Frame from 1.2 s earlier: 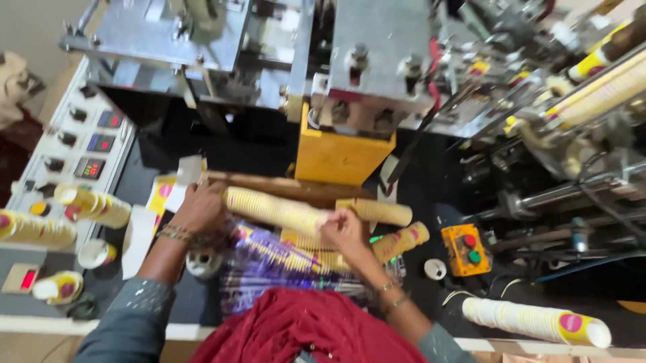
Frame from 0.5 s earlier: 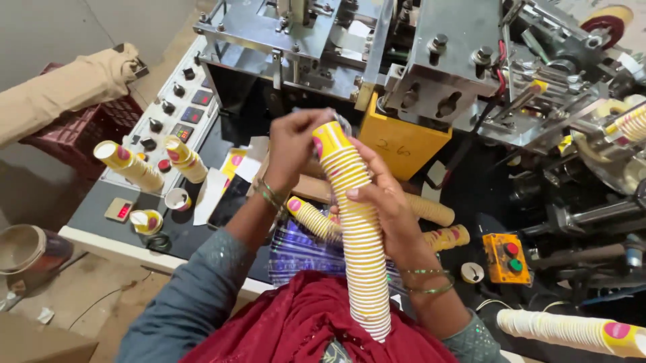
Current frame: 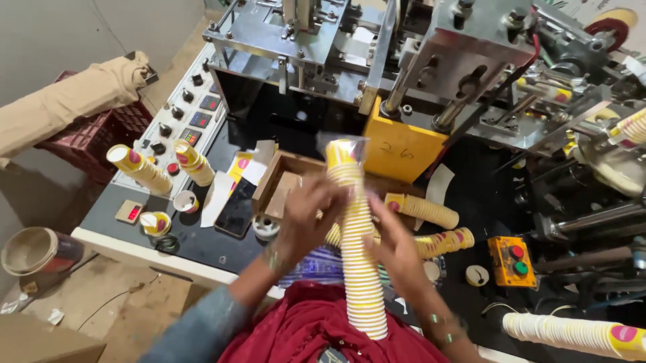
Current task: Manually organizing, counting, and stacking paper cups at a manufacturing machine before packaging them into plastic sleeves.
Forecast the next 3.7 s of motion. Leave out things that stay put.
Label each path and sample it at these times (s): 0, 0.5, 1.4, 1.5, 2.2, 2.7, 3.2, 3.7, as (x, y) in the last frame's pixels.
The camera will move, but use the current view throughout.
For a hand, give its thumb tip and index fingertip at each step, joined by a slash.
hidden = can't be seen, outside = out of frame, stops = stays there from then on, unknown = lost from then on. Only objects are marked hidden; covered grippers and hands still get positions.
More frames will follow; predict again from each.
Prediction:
long stack of yellow paper cups: (358, 242) (335, 232) (437, 300) (433, 297) (343, 264) (341, 281) (332, 287) (305, 279)
clear plastic sleeve with purple print: (345, 171) (336, 235) (427, 289) (420, 291) (345, 253) (339, 271) (323, 289) (298, 276)
left hand: (344, 201)/(341, 193) (384, 280)/(384, 274) (375, 252)/(386, 242) (359, 220)/(374, 216) (365, 245)/(363, 233) (323, 227)/(328, 211) (305, 270)/(306, 274) (287, 263)/(293, 256)
right hand: (362, 243)/(366, 205) (373, 270)/(376, 238) (448, 228)/(432, 218) (412, 205)/(400, 202) (377, 226)/(385, 227) (344, 241)/(360, 220) (354, 179)/(357, 178) (347, 156)/(340, 151)

